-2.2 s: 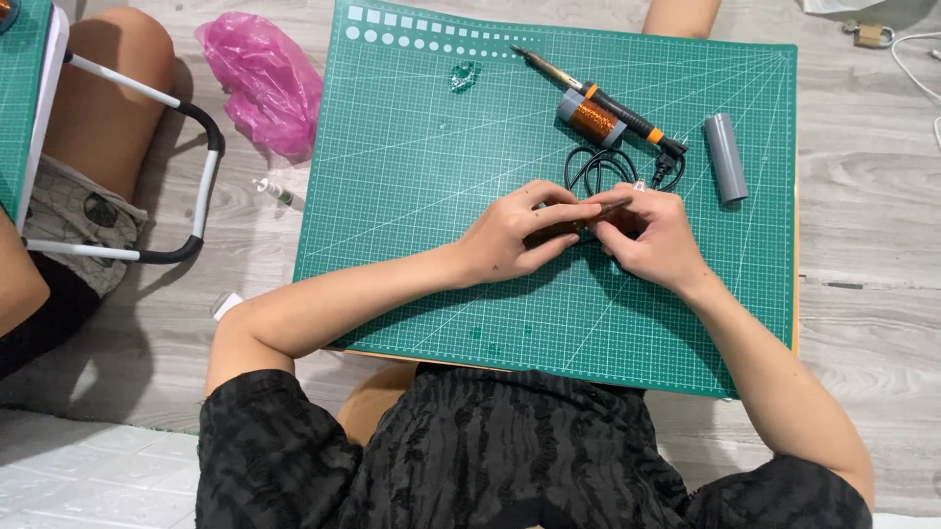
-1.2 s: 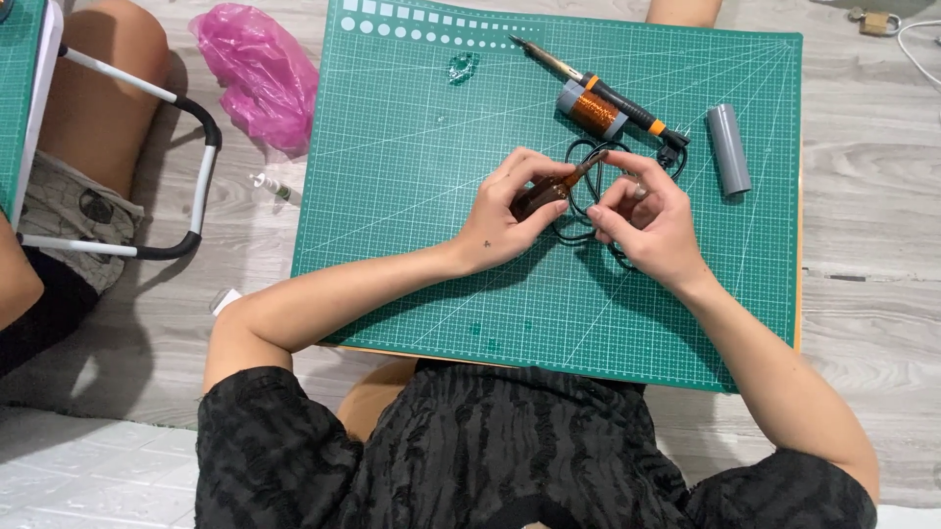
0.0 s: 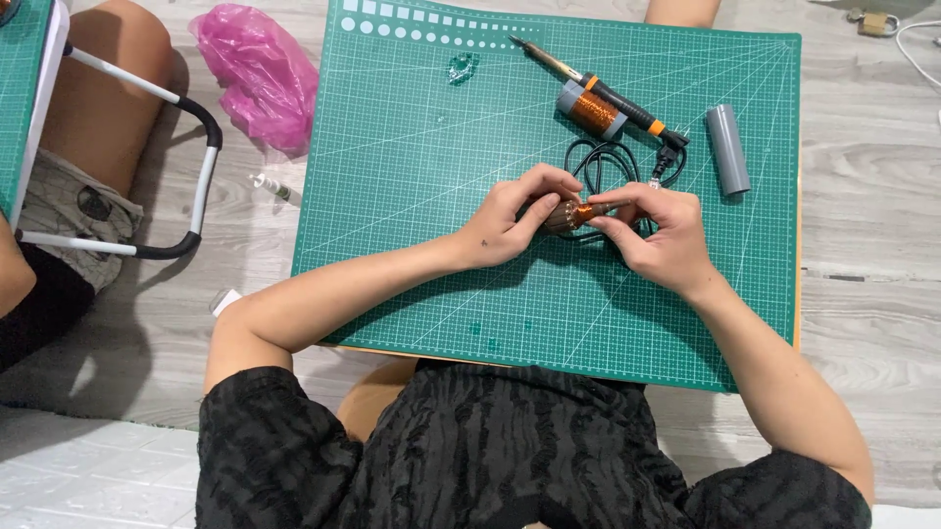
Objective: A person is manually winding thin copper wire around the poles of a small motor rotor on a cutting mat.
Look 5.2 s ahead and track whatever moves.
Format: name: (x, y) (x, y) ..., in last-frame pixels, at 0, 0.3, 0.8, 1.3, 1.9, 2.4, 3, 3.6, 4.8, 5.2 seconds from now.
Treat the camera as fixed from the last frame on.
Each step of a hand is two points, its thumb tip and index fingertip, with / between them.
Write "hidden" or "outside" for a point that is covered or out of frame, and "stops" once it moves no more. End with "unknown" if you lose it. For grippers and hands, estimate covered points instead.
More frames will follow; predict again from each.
small motor rotor with copper windings: (559, 219) (554, 218) (556, 209) (551, 211) (548, 211) (548, 211) (533, 214) (538, 209) stops
left hand: (554, 195)/(578, 184) (548, 233)/(560, 220) outside outside outside outside (543, 382)/(522, 349) (558, 219)/(573, 192) (539, 223)/(564, 175) (534, 224)/(563, 179)
right hand: (594, 216)/(592, 199) (594, 215)/(595, 200) (597, 215)/(596, 195) (590, 212)/(586, 196) (588, 211)/(585, 195) (589, 212)/(585, 196) (572, 215)/(571, 198) (578, 204)/(579, 189) (579, 204)/(580, 185) (582, 194)/(580, 187)

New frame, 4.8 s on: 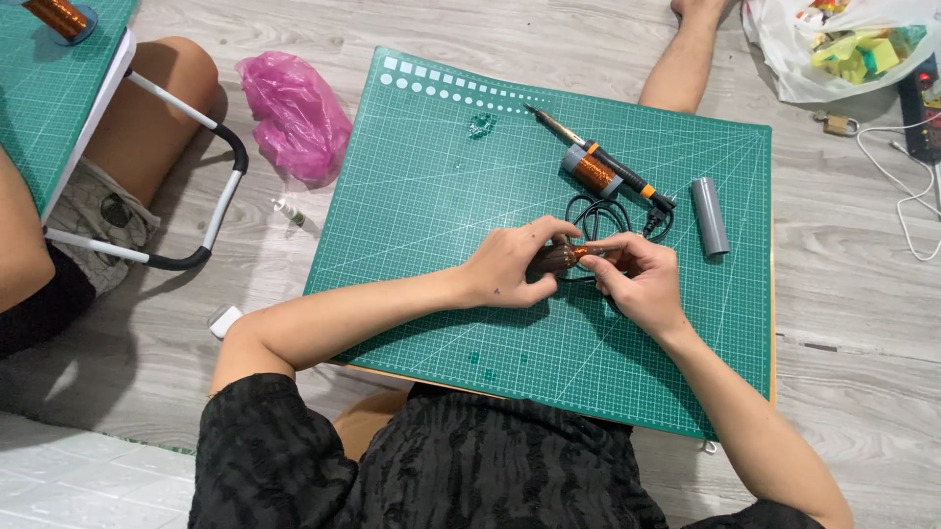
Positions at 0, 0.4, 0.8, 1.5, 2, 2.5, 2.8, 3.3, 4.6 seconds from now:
small motor rotor with copper windings: (550, 260) (554, 257) (559, 252) (610, 228) (628, 211) (624, 216) (625, 214) (627, 220) (553, 257)
left hand: (549, 273)/(576, 233) (544, 274)/(574, 237) (548, 269)/(572, 235) (529, 227)/(551, 206) (549, 259)/(568, 253) (559, 243)/(537, 236) (552, 242)/(561, 192) (553, 243)/(525, 202) (570, 270)/(586, 230)
right hand: (586, 259)/(588, 244) (590, 252)/(588, 244) (596, 247)/(598, 241) (657, 218)/(654, 216) (674, 214)/(668, 217) (670, 214)/(669, 213) (673, 214)/(670, 210) (680, 215)/(677, 211) (589, 257)/(590, 247)

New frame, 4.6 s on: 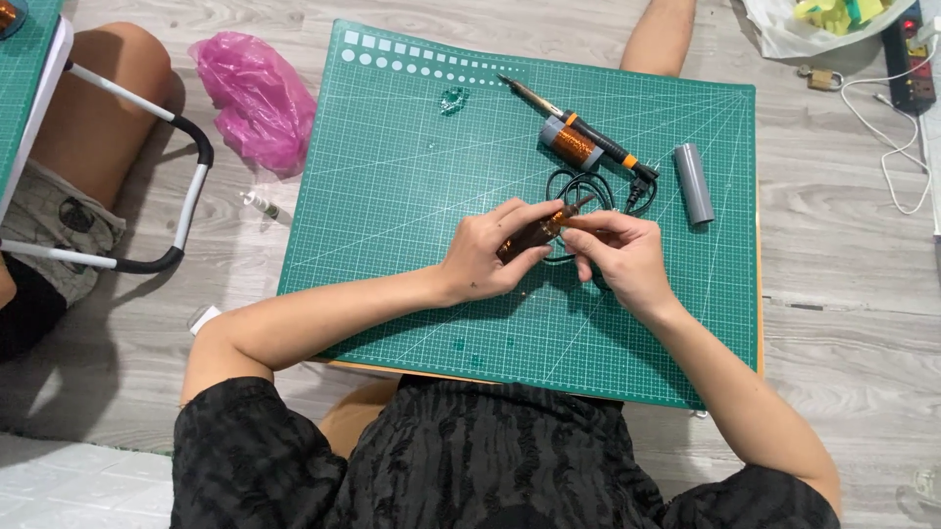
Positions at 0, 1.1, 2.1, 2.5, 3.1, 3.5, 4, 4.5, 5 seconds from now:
small motor rotor with copper windings: (531, 235) (542, 264) (529, 266) (535, 271) (536, 266) (537, 266) (527, 246) (519, 238) (526, 260)
left hand: (550, 248)/(563, 205) (547, 271)/(575, 244) (549, 274)/(564, 250) (555, 280)/(566, 262) (558, 277)/(569, 245) (555, 275)/(571, 252) (549, 248)/(561, 230) (546, 244)/(546, 221) (555, 266)/(562, 247)
right hand: (569, 232)/(570, 221) (583, 235)/(586, 227) (565, 247)/(563, 242) (571, 238)/(572, 234) (575, 234)/(590, 234) (576, 240)/(594, 242) (574, 243)/(578, 245) (567, 231)/(560, 240) (570, 231)/(579, 236)

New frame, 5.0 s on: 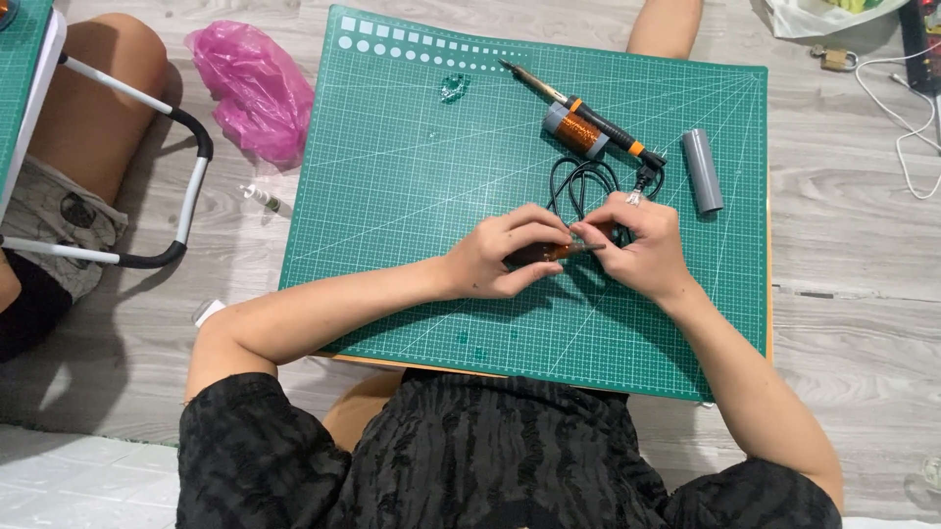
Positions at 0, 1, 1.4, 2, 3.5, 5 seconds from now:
small motor rotor with copper windings: (529, 256) (537, 275) (532, 285) (509, 203) (509, 194) (527, 223)
left hand: (558, 262)/(566, 242) (557, 295)/(568, 269) (555, 309)/(560, 285) (534, 196)/(528, 188) (534, 192)/(528, 187) (544, 223)/(540, 228)
right hand: (574, 225)/(584, 231) (577, 247)/(602, 241) (569, 256)/(586, 230) (603, 228)/(590, 239) (596, 263)/(585, 186) (601, 217)/(571, 217)

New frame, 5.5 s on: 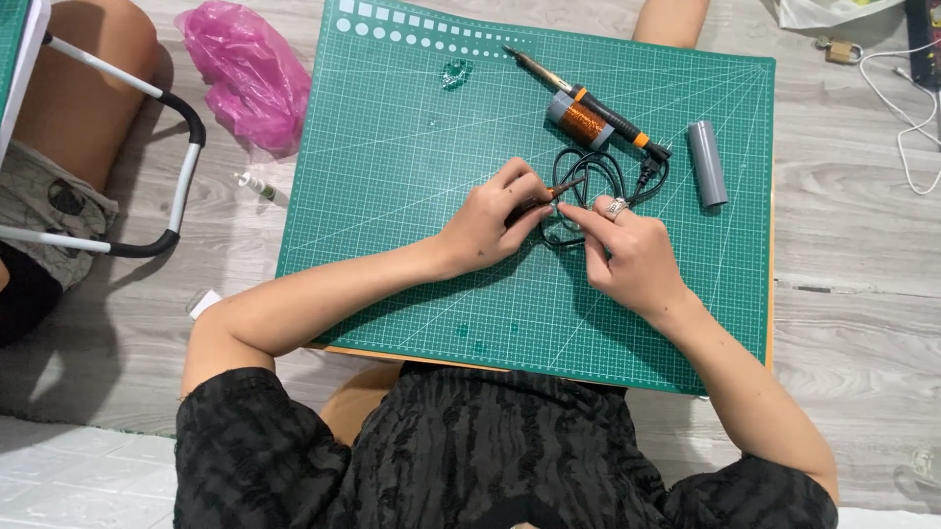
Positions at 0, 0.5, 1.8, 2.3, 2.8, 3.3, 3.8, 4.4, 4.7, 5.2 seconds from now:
small motor rotor with copper windings: (523, 210) (524, 207) (523, 202) (517, 194) (529, 245) (531, 245) (536, 248) (532, 254) (533, 253) (525, 212)
left hand: (549, 206)/(546, 200) (552, 208)/(554, 188) (549, 201)/(556, 181) (539, 187)/(552, 171) (557, 251)/(572, 238) (560, 259)/(575, 244) (561, 259)/(578, 237) (561, 281)/(572, 255) (561, 277)/(570, 261) (553, 212)/(565, 206)
right hand: (595, 220)/(564, 215) (602, 217)/(569, 205) (599, 227)/(565, 224) (602, 221)/(567, 212) (593, 212)/(573, 207) (598, 204)/(592, 204) (590, 209)/(587, 211) (580, 222)/(578, 218) (584, 221)/(581, 218) (591, 214)/(587, 213)

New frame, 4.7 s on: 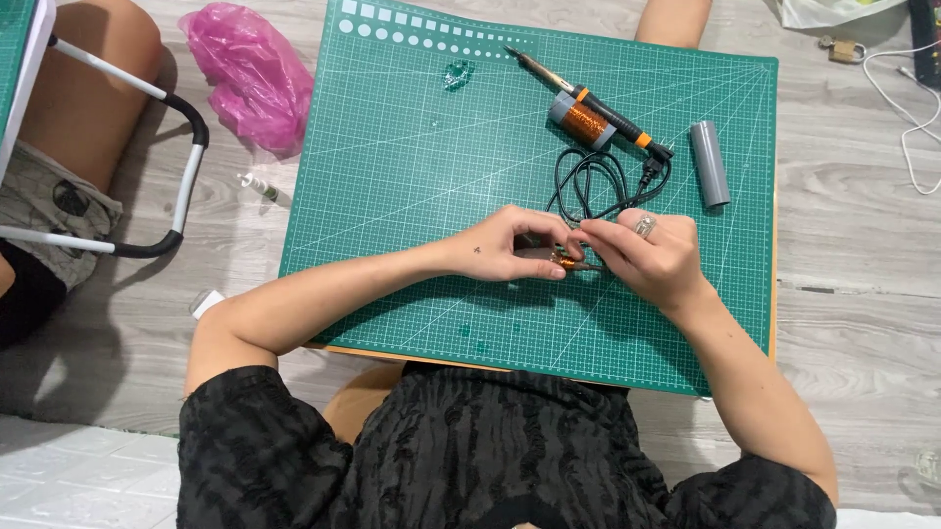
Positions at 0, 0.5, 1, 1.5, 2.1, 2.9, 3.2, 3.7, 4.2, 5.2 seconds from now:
small motor rotor with copper windings: (535, 254) (527, 213) (531, 220) (535, 253) (530, 219) (528, 222) (534, 244) (536, 261) (533, 234) (533, 232)
left hand: (563, 278)/(572, 262) (554, 213)/(567, 207) (554, 218)/(569, 205) (563, 265)/(576, 240) (556, 212)/(565, 210) (555, 231)/(561, 209) (554, 260)/(565, 229) (558, 284)/(571, 244) (563, 241)/(570, 233) (565, 235)/(572, 225)

